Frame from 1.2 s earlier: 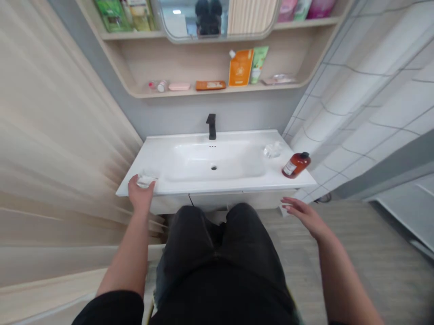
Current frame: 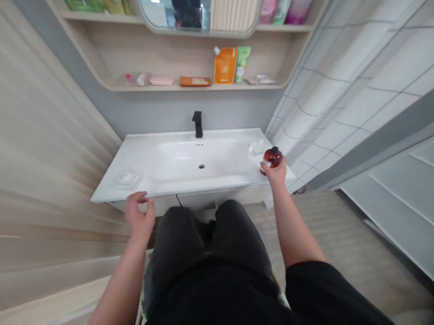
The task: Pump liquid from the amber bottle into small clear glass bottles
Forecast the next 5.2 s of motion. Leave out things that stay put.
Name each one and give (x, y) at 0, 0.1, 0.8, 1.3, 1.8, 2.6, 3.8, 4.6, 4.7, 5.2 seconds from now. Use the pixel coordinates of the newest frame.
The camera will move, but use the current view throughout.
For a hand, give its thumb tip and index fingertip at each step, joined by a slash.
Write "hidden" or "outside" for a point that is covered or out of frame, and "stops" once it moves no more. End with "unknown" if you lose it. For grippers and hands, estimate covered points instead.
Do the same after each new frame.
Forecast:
amber bottle: (271, 159) (244, 172) (207, 216) (208, 211) (234, 188) (256, 179) (205, 163) stops
black bottle cap: (275, 150) (245, 166) (221, 186) (196, 207) (122, 200) (109, 182) stops
small clear glass bottle: (129, 180) (129, 180) (129, 180) (129, 180) (129, 180) (129, 180) (179, 163) (187, 160) stops
left hand: (152, 198)/(148, 195) (169, 198)/(171, 192) (201, 203)/(198, 208) (197, 207)/(198, 205) (117, 191)/(127, 194) (107, 183)/(104, 182) (186, 168)/(174, 158) (190, 167)/(185, 155) stops
right hand: (258, 164)/(269, 156) (238, 181)/(244, 166) (208, 225)/(203, 207) (207, 224)/(203, 205) (225, 196)/(232, 179) (247, 181)/(255, 169) (201, 173)/(203, 159) stops

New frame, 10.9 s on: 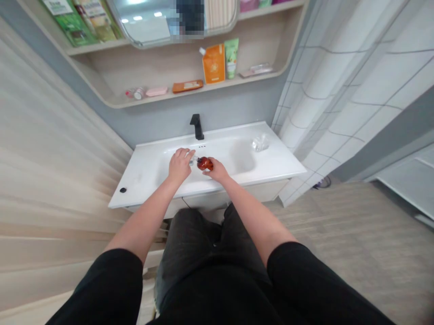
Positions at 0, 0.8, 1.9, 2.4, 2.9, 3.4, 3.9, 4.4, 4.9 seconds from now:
left hand: (186, 163)/(195, 152) (186, 162)/(196, 150) (189, 158)/(199, 148) (190, 156)/(200, 147) (190, 156)/(201, 148) (191, 155)/(204, 147) (196, 154)/(206, 148) (199, 153)/(209, 149) (191, 158)/(201, 146)

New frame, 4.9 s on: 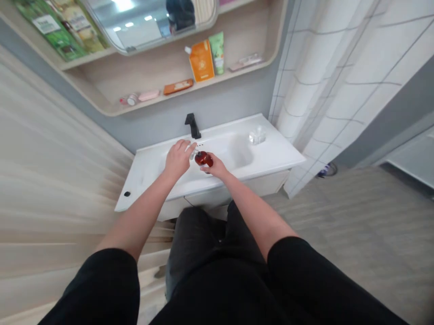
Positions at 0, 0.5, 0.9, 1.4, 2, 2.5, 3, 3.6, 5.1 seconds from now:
amber bottle: (204, 160) (212, 158) (272, 147) (277, 146) (282, 146) stops
small clear glass bottle: (193, 153) (188, 164) (185, 171) (186, 172) (195, 175) (205, 168) (203, 170) stops
white pump top with tube: (140, 183) (140, 183) (140, 183) (140, 183) (140, 183) (139, 183) (156, 176) (194, 166) (198, 169)
right hand: (200, 169)/(203, 154) (204, 163)/(211, 152) (260, 147)/(271, 137) unknown

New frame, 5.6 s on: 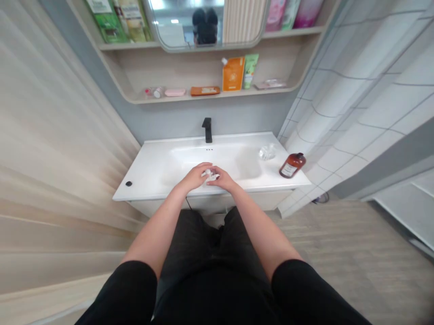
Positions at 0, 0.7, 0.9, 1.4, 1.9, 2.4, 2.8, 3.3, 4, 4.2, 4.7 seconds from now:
small clear glass bottle: (212, 177) (212, 177) (211, 179) (209, 182) (145, 162) (146, 166) stops
white pump top with tube: (207, 172) (208, 171) (208, 172) (206, 174) (141, 158) stops
small clear glass bottle: (267, 153) (267, 153) (267, 153) (267, 153) (267, 153) (267, 153) (267, 153) (266, 153) (216, 172) (204, 177) (206, 173)
white pump top with tube: (272, 146) (272, 146) (272, 146) (272, 146) (272, 146) (272, 146) (272, 146) (269, 146) (239, 157) (230, 160) (204, 169)
left hand: (206, 176)/(214, 168) (211, 176)/(207, 160) (210, 175)/(209, 161) (211, 178)/(212, 168) (149, 161)/(142, 154) (145, 164)/(137, 158) (192, 181)/(192, 176) (198, 182)/(195, 182) (207, 185)/(202, 169) (210, 183)/(204, 171) (206, 182)/(204, 166)
right hand: (206, 184)/(207, 171) (206, 183)/(208, 170) (206, 184)/(208, 171) (208, 188)/(207, 171) (209, 175)/(209, 168) (210, 175)/(210, 170) (213, 172)/(214, 170) (269, 151)/(272, 145) (217, 167)/(218, 165) (202, 174)/(204, 169) (203, 183)/(208, 170)

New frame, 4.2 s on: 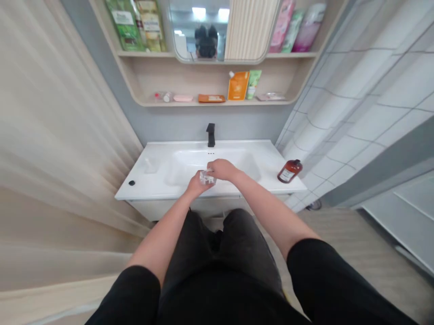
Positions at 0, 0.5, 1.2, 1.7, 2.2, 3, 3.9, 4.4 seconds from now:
white pump top with tube: (232, 164) (208, 171) (207, 173) (207, 172) (208, 172) (203, 168) (201, 165) hidden
left hand: (213, 185)/(207, 173) (209, 184)/(207, 168) (212, 178)/(210, 174) (214, 180)/(207, 172) (215, 180)/(207, 171) (208, 171)/(207, 167) (203, 166)/(203, 160) unknown
right hand: (206, 176)/(208, 171) (207, 184)/(211, 172) stops

